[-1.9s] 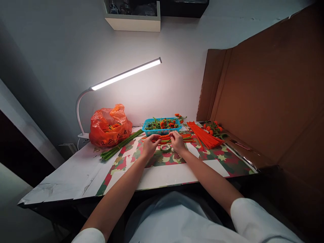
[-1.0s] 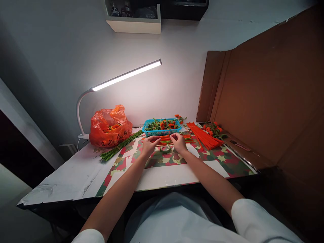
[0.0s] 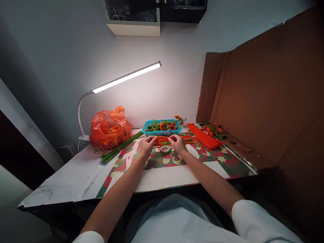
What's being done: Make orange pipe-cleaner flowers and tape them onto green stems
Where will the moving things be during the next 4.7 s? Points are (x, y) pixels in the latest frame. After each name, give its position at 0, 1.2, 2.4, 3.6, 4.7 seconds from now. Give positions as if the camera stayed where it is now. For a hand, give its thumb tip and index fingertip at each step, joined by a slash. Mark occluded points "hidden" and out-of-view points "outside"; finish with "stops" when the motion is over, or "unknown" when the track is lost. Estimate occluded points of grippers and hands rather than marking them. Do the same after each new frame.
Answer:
orange pipe-cleaner flower head: (162, 140) (158, 140) (162, 141) (153, 140) (149, 137)
green pipe-cleaner stem: hidden (152, 137) hidden (161, 142) (160, 140)
left hand: (158, 137)/(157, 138) (147, 135)/(147, 135) (163, 143)/(163, 145) (161, 140)/(161, 138) (155, 137)/(153, 137)
right hand: (169, 137)/(169, 139) (166, 140)/(169, 145) (164, 141)/(170, 145) (162, 141)/(166, 146) (163, 141)/(169, 145)

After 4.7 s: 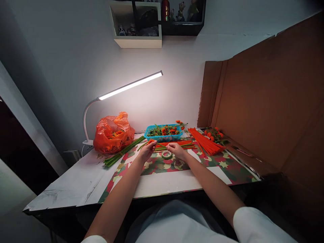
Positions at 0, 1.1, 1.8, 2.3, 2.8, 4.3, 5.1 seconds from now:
orange pipe-cleaner flower head: (151, 142) (153, 142) (159, 147) (160, 144) (161, 144) (163, 145) (163, 146)
green pipe-cleaner stem: (161, 145) (163, 143) (157, 166) (157, 163) (160, 164) (176, 163) (153, 150)
left hand: (157, 142)/(155, 142) (152, 139)/(153, 140) (157, 138)/(163, 142) (164, 146)/(163, 144) (165, 147)/(162, 144) (160, 142)/(159, 144) (166, 148)/(164, 146)
right hand: (165, 146)/(170, 150) (169, 148)/(175, 150) (161, 150)/(164, 154) (164, 149)/(165, 152) stops

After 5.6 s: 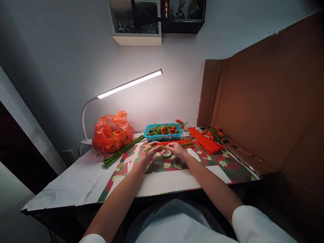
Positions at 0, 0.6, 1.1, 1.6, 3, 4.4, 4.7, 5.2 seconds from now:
green pipe-cleaner stem: (152, 148) (178, 163) (177, 164) (178, 164) (153, 147) (155, 150) (154, 152) (180, 161)
left hand: (163, 146)/(160, 145) (162, 144)/(162, 144) (161, 143)/(161, 143) (161, 144)/(161, 144) (164, 147)/(162, 145) (166, 150)/(164, 146) (166, 151)/(165, 146) (159, 140)/(160, 142)

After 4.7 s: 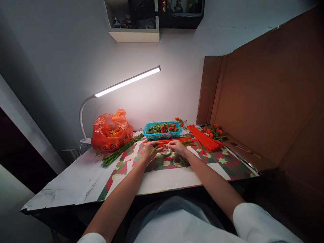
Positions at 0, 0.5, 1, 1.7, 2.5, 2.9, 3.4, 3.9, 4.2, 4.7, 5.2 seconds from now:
green pipe-cleaner stem: (154, 151) (180, 159) (160, 163) (158, 160) (169, 163) (167, 164) (160, 163) (159, 158) (160, 158) (165, 161) (168, 160)
left hand: (165, 149)/(164, 144) (158, 139)/(159, 140) (162, 142)/(162, 142) (162, 143)/(163, 143) (160, 141)/(161, 137) (160, 141)/(162, 138) (162, 142)/(163, 139) (161, 142)/(162, 139) (161, 141)/(162, 138) (159, 139)/(160, 140) (160, 141)/(161, 142)

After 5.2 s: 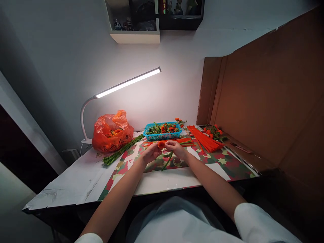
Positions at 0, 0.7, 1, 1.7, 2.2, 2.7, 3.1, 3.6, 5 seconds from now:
green pipe-cleaner stem: (168, 160) (168, 159) (170, 157) (169, 157) (170, 139) (166, 138) (165, 136) (165, 137) (166, 152)
right hand: (165, 145)/(164, 147) (167, 143)/(166, 144) (166, 143)/(165, 144) (167, 142)/(171, 147) (166, 141)/(166, 142) (165, 146)/(165, 148) (164, 147)/(164, 145) stops

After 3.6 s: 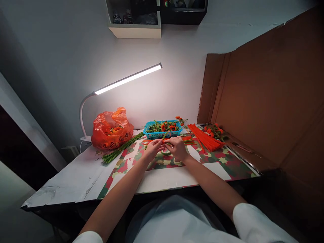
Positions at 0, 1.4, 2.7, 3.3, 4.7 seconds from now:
green pipe-cleaner stem: (165, 135) (166, 150) hidden hidden (168, 150)
left hand: (163, 140)/(163, 141) (163, 140)/(164, 145) (165, 141)/(165, 147) (164, 141)/(165, 149) (166, 144)/(167, 143)
right hand: (164, 144)/(163, 144) (166, 144)/(164, 144) (165, 145)/(164, 149) (164, 145)/(165, 150) (166, 143)/(169, 148)

